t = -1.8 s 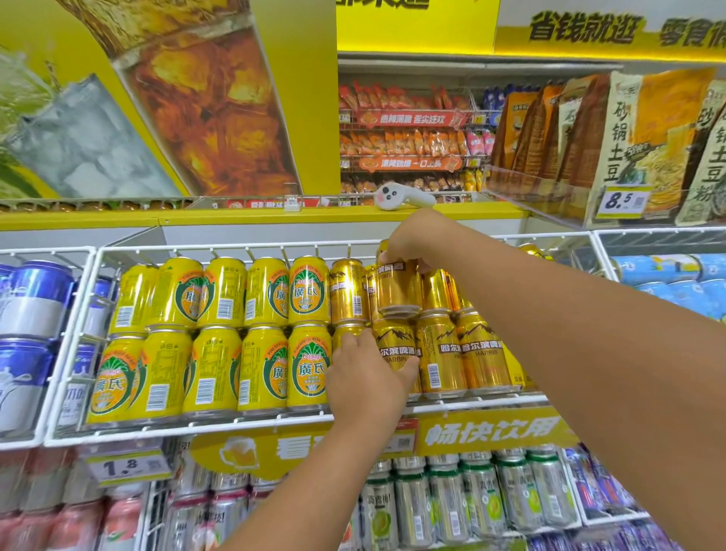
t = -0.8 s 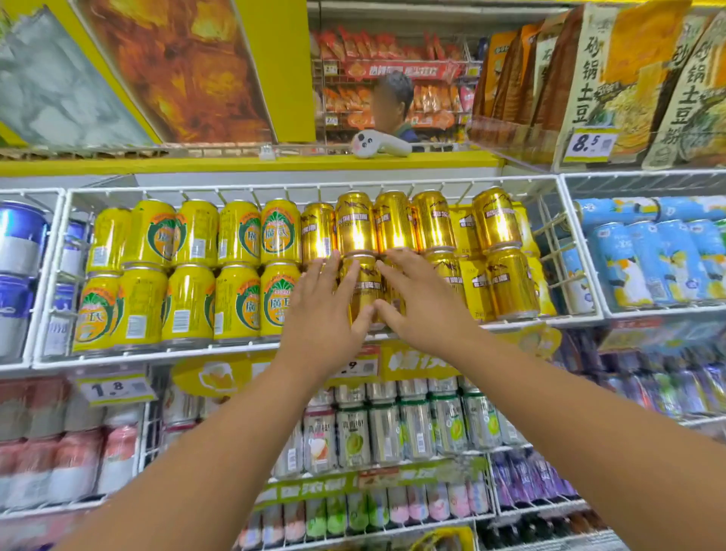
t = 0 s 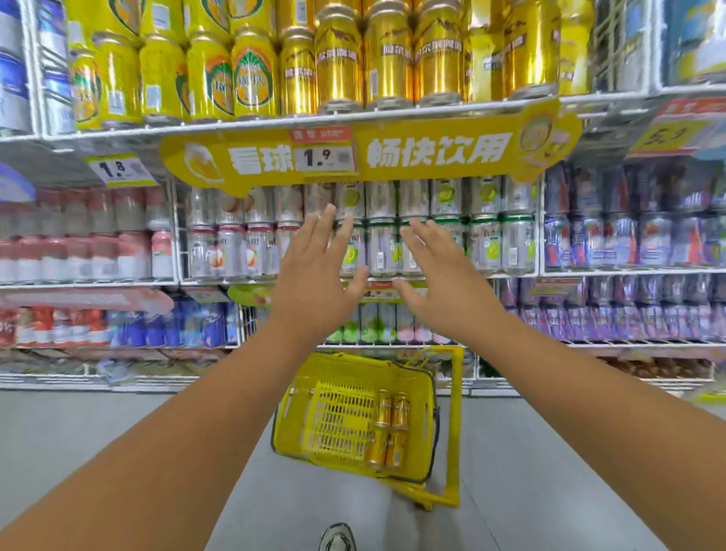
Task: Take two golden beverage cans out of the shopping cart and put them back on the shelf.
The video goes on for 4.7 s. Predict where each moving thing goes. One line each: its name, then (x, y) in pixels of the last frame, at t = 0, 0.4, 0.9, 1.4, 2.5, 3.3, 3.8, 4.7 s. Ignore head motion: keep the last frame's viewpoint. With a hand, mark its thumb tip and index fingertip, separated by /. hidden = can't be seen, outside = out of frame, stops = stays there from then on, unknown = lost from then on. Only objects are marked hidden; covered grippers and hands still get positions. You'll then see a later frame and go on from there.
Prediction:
golden beverage can: (383, 409) (383, 409) (383, 409) (383, 409) (382, 402) (368, 393) (369, 363) (371, 210)
golden beverage can: (400, 412) (400, 412) (400, 412) (400, 412) (398, 401) (390, 397) (404, 369) (477, 214)
left hand: (364, 265)/(345, 217) (363, 337)/(349, 300) (365, 383)/(359, 355) (369, 407)/(366, 383) (390, 411)/(373, 390) (377, 405)/(370, 400) (380, 375)/(371, 367) (408, 222)/(377, 213)
right hand: (395, 276)/(408, 224) (377, 347)/(392, 309) (388, 391)/(403, 374) (385, 408)/(399, 388) (395, 406)/(403, 404) (381, 396)/(392, 395) (391, 370)/(405, 365) (453, 196)/(504, 176)

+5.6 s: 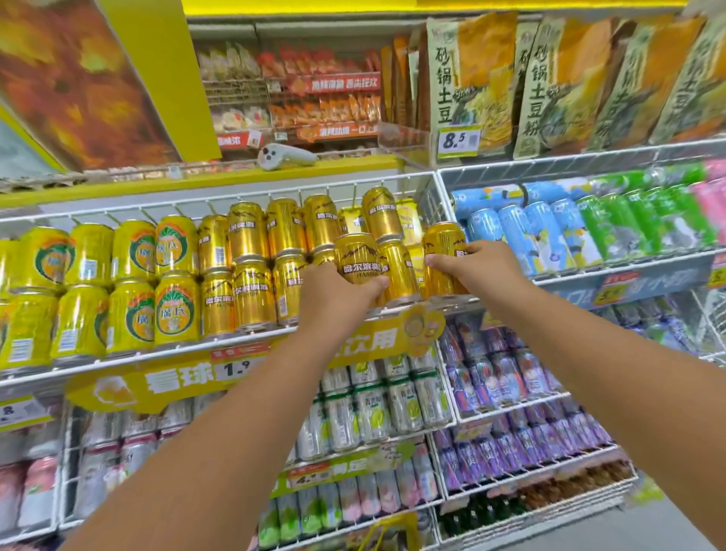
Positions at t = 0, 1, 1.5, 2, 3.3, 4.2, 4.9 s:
golden beverage can: (447, 264) (429, 266) (432, 264) (433, 263) (439, 268) stops
left hand: (387, 272)/(348, 283) (397, 272)/(342, 263) (399, 274)/(349, 265) (396, 279)/(349, 280) (283, 530)/(266, 478) outside outside
right hand: (426, 251)/(458, 245) (435, 256)/(449, 262) (437, 266)/(450, 265) (440, 273)/(450, 266) (349, 514)/(358, 456) outside outside

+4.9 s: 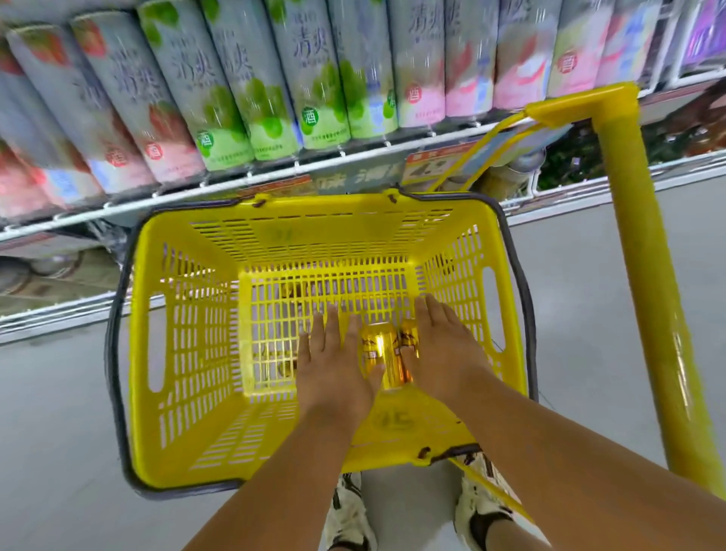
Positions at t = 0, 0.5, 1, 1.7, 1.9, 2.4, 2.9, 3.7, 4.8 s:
golden beverage can: (380, 354) (381, 352) (366, 349) (358, 225) hidden hidden hidden hidden hidden
golden beverage can: (407, 349) (411, 350) (408, 356) (641, 243) hidden hidden hidden hidden hidden
left hand: (383, 356)/(351, 306) (401, 357)/(373, 348) (387, 353)/(368, 348) (509, 208)/(349, 201) unknown
right hand: (401, 341)/(419, 291) (408, 339)/(418, 335) (387, 352)/(403, 331) (641, 211)/(635, 86) unknown

